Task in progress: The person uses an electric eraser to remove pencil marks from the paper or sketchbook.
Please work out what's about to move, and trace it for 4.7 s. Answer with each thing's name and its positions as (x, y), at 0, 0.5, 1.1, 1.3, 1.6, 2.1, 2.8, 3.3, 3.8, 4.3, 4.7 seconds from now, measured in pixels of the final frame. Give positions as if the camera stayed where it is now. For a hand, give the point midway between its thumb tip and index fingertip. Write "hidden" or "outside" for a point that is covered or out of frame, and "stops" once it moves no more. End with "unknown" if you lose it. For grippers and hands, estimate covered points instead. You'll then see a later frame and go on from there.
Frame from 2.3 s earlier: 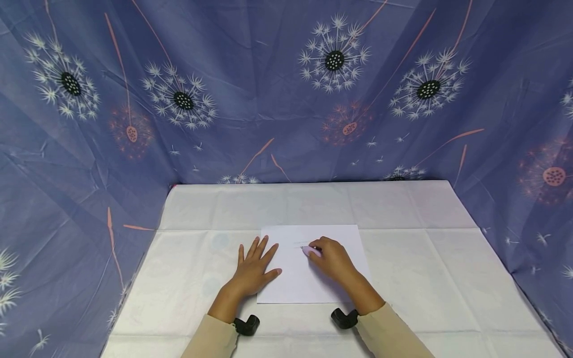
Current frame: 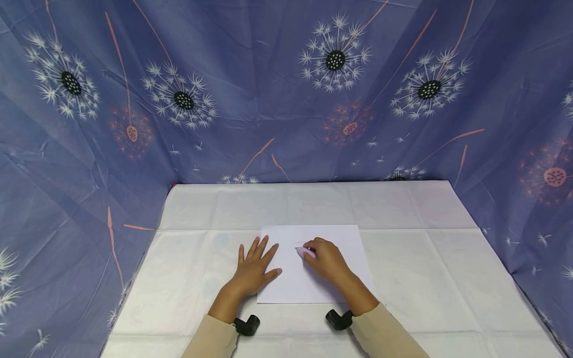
lavender electric eraser: (306, 253) (305, 253) (307, 253) (307, 253) (310, 252) (312, 252) (312, 252) (326, 247) (332, 246) stops
right hand: (308, 252) (308, 253) (309, 252) (309, 252) (312, 251) (312, 252) (314, 251) (329, 246) (335, 247) stops

